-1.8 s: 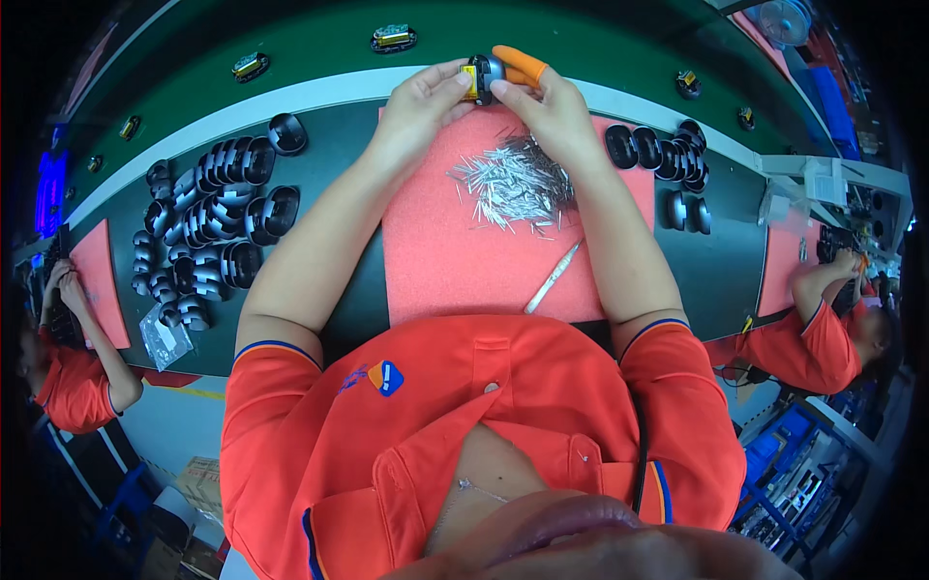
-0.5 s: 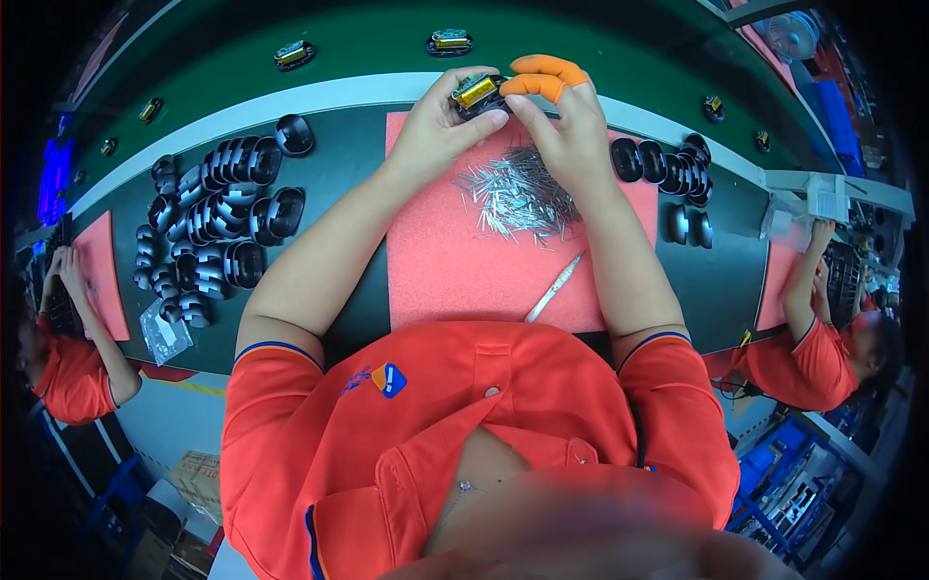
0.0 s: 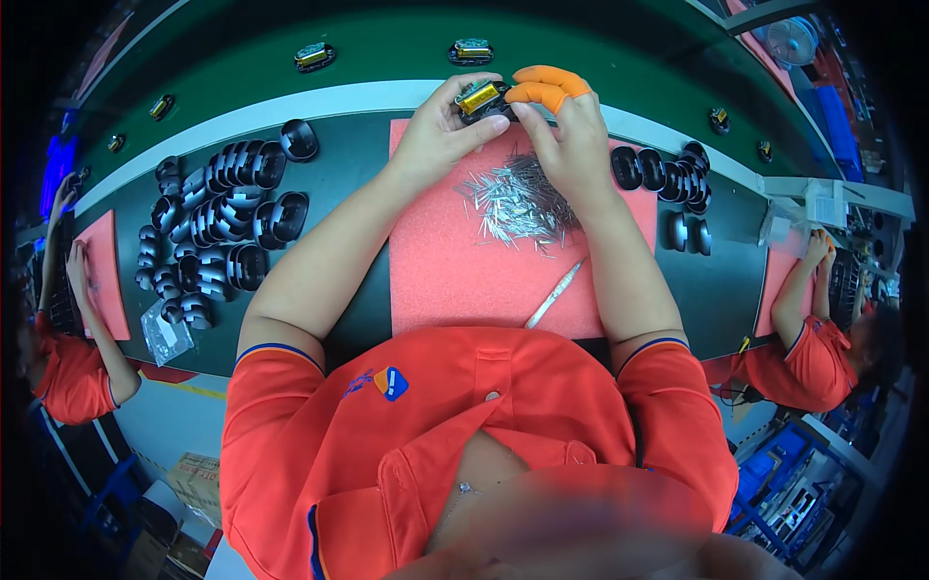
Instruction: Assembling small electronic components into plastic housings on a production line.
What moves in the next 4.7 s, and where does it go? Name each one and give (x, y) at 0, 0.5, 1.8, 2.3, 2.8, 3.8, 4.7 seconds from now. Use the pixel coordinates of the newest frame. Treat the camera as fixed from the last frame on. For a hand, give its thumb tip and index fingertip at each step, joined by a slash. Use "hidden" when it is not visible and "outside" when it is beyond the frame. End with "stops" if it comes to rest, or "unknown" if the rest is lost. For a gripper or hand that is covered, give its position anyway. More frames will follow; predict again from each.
left hand: (505, 124)/(497, 81) (506, 125)/(497, 82) (506, 126)/(493, 67) (510, 124)/(500, 81) (515, 133)/(508, 84) (513, 135)/(505, 86) (515, 144)/(511, 96)
right hand: (520, 107)/(519, 92) (515, 106)/(514, 87) (539, 138)/(547, 124) (542, 130)/(546, 117) (524, 117)/(526, 94) (527, 116)/(520, 94) (521, 117)/(517, 97)

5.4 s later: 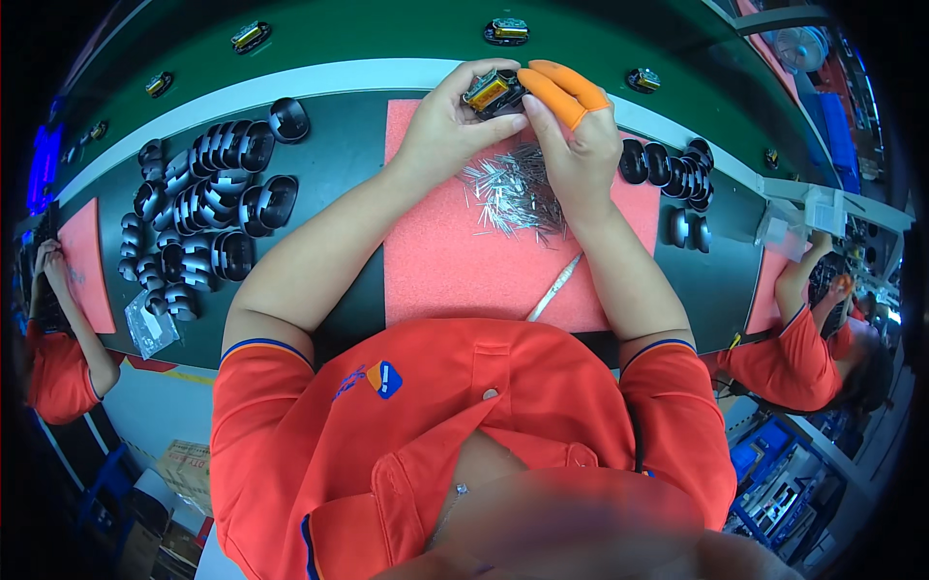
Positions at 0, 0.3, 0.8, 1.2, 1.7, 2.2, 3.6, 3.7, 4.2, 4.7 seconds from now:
black electronic module with yellow battery: (491, 91) (481, 97) (525, 79) (559, 19) (640, 42) stops
dark oval plastic housing: (504, 99) (497, 104) (514, 80) (565, 61) (627, 43) stops
black electronic module with yellow battery: (643, 80) (643, 80) (643, 80) (643, 80) (734, 115) (694, 103) (690, 98) (697, 85) (757, 128) (757, 128)
dark oval plastic housing: hidden hidden hidden (689, 147) (688, 144) (708, 117) (673, 104) (688, 92) (756, 134) (756, 134)
black electronic module with yellow battery: (505, 32) (505, 32) (505, 32) (505, 32) (505, 32) (505, 32) hidden hidden (634, 52) (535, 70)
left hand: (525, 122)/(515, 66) (520, 122)/(509, 67) (511, 95)/(473, 46) (492, 16)/outside (678, 88)/(683, 71) (565, 69)/(563, 48) (632, 73)/(593, 35) (652, 53)/(620, 31) (639, 66)/(640, 46) (543, 56)/(557, 47)
right hand: (531, 102)/(531, 79) (525, 112)/(523, 85) (610, 109)/(617, 82) (731, 139)/(729, 135) (694, 141)/(700, 147) (713, 119)/(712, 109) (600, 106)/(634, 48) (629, 94)/(658, 47) (687, 113)/(713, 88) (685, 138)/(692, 137)

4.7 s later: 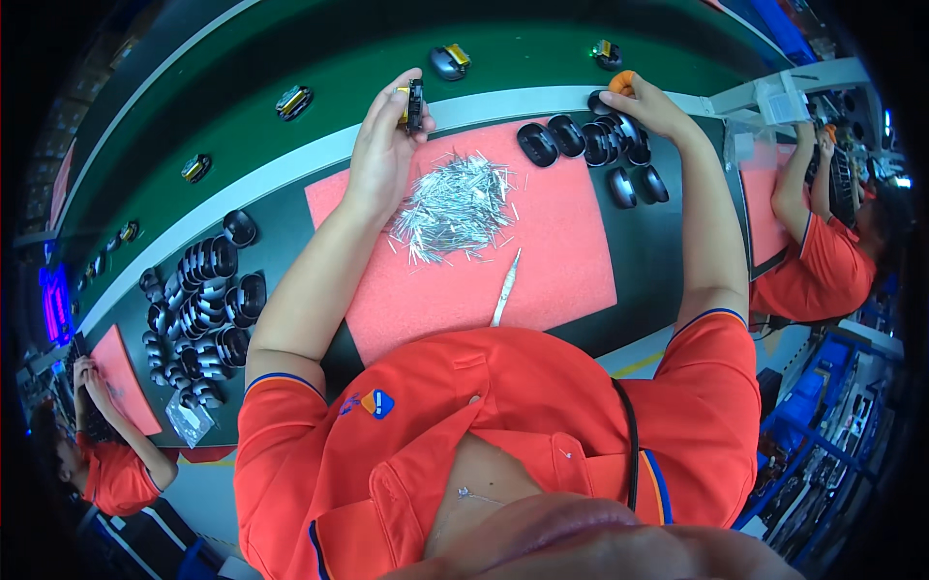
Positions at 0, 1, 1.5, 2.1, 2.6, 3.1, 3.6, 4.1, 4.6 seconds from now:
black electronic module with yellow battery: (412, 106) (422, 104) (419, 107) (583, 33) (594, 47) stops
dark oval plastic housing: (602, 101) (441, 83) (439, 102) (591, 40) (600, 55) stops
black electronic module with yellow battery: (295, 101) (295, 101) (295, 101) (364, 68) (388, 104) (388, 134) (371, 125) stops
dark oval plastic housing: hidden hidden hidden hidden (633, 110) (564, 72) (394, 98) (403, 98) (406, 104)
left hand: (403, 95)/(420, 76) (434, 107)/(431, 86) (439, 109)/(432, 85) (371, 67)/(358, 38) (378, 97)/(387, 80) (401, 120)/(404, 96) stops
right hand: (601, 95)/(612, 90) (460, 99)/(476, 67) (448, 118)/(475, 56) (568, 49)/(582, 15) (623, 99)/(634, 96) (582, 56)/(577, 48) (432, 105)/(443, 62) (432, 114)/(448, 78) (434, 121)/(451, 87)

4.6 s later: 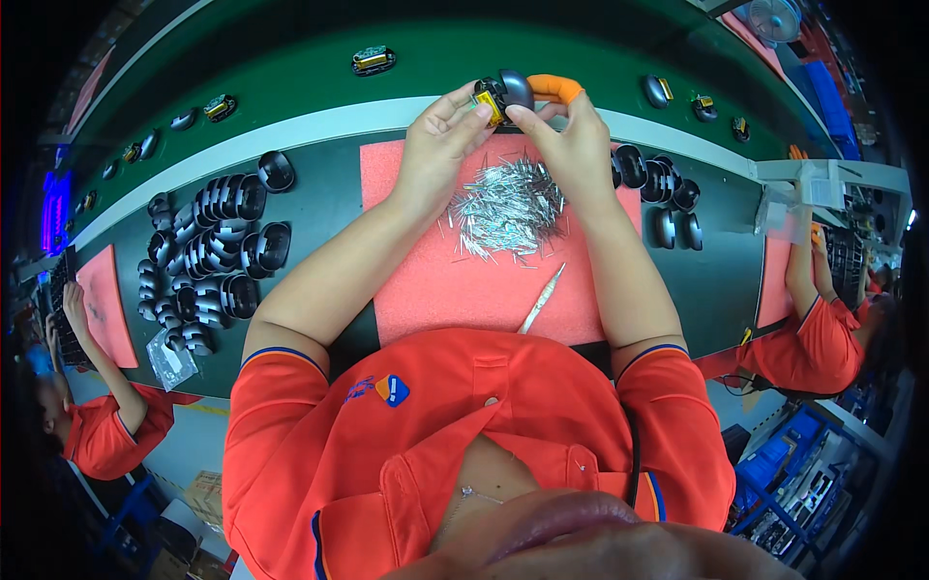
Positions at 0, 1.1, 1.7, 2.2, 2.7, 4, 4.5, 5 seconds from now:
black electronic module with yellow battery: (491, 103) (585, 56) (603, 73) stops
dark oval plastic housing: (515, 93) (590, 59) (682, 101) stops
black electronic module with yellow battery: (373, 61) (426, 47) (464, 118) (468, 113) (465, 109) (455, 113) (454, 133) (570, 70)
dark oval plastic housing: (602, 166) (602, 166) (598, 171) (516, 102) (489, 99) (481, 104) (476, 132) (580, 76)
black electronic module with yellow battery: (219, 107) (219, 107) (219, 107) (219, 107) (219, 107) (219, 107) (219, 107) (327, 99)
left hand: (486, 105)/(486, 83) (423, 52)/(422, 33) (452, 95)/(468, 78) (471, 105)/(461, 79) (467, 104)/(468, 83) (467, 102)/(466, 86) (478, 102)/(457, 77) (359, 60)/(364, 34)
right hand: (514, 116)/(538, 87) (566, 66)/(587, 32) (606, 166)/(617, 143) (529, 100)/(534, 71) (498, 109)/(512, 73) (494, 110)/(516, 84) (481, 138)/(488, 77) (538, 79)/(557, 39)

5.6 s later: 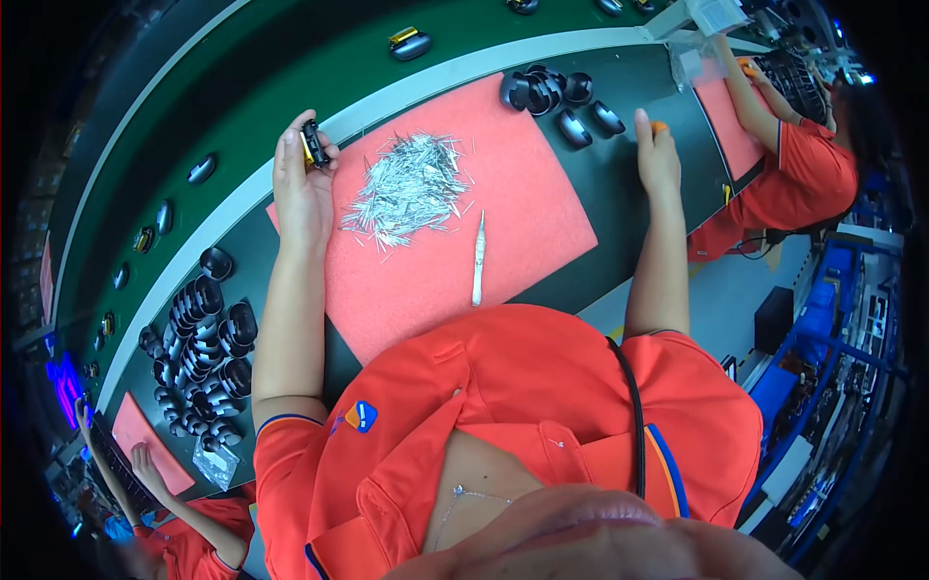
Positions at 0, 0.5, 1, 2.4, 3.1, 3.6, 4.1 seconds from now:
black electronic module with yellow battery: (312, 145) (298, 164) (295, 158) (284, 155) (287, 152) (299, 150) (311, 148)
dark oval plastic housing: (607, 117) (625, 97) (629, 74) (377, 91) (377, 319) (377, 307) (377, 307)
left hand: (289, 131)/(315, 113) (302, 140)/(321, 113) (307, 136)/(320, 108) (285, 143)/(305, 126) (280, 143)/(303, 123) (282, 146)/(303, 129) (295, 141)/(314, 121)
right hand: (636, 110)/(645, 122) (615, 100)/(638, 106) (641, 75)/(639, 77) (399, 63)/(380, 80) (385, 327)/(373, 305) (601, 96)/(594, 90) (568, 141)/(594, 120)

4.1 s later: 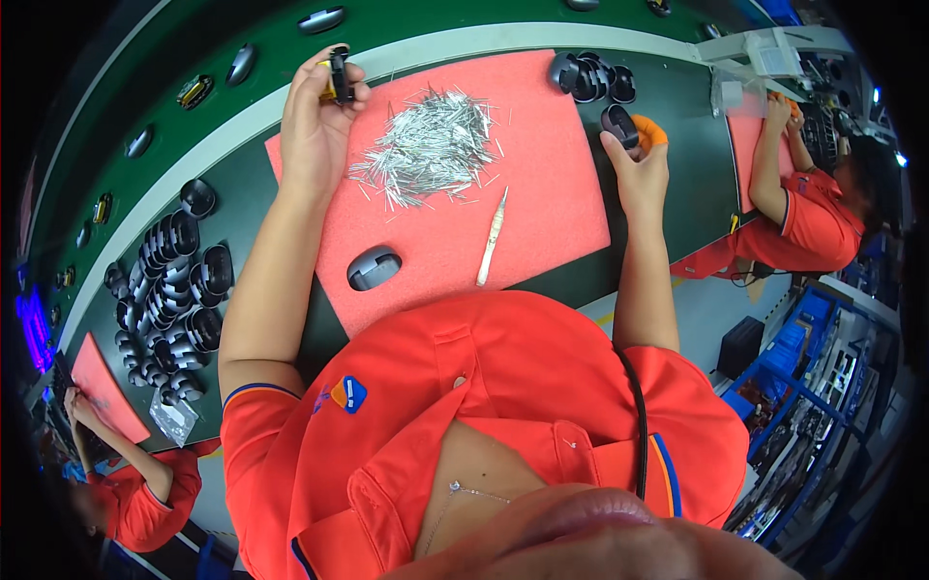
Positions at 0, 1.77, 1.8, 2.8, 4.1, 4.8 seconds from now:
black electronic module with yellow battery: (338, 77) (376, 64) (377, 65) (382, 64) (385, 66) (245, 45)
dark oval plastic housing: (620, 128) (391, 45) (390, 46) (396, 37) stops
left hand: (317, 69)/(342, 51) (366, 67)/(365, 51) (367, 68)/(365, 51) (371, 66)/(369, 50) (373, 68)/(371, 53) (273, 61)/(239, 35)
right hand: (602, 134)/(631, 120) (399, 56)/(410, 22) (398, 57)/(410, 25) (406, 48)/(415, 21) (405, 58)/(426, 22) (416, 50)/(418, 22)

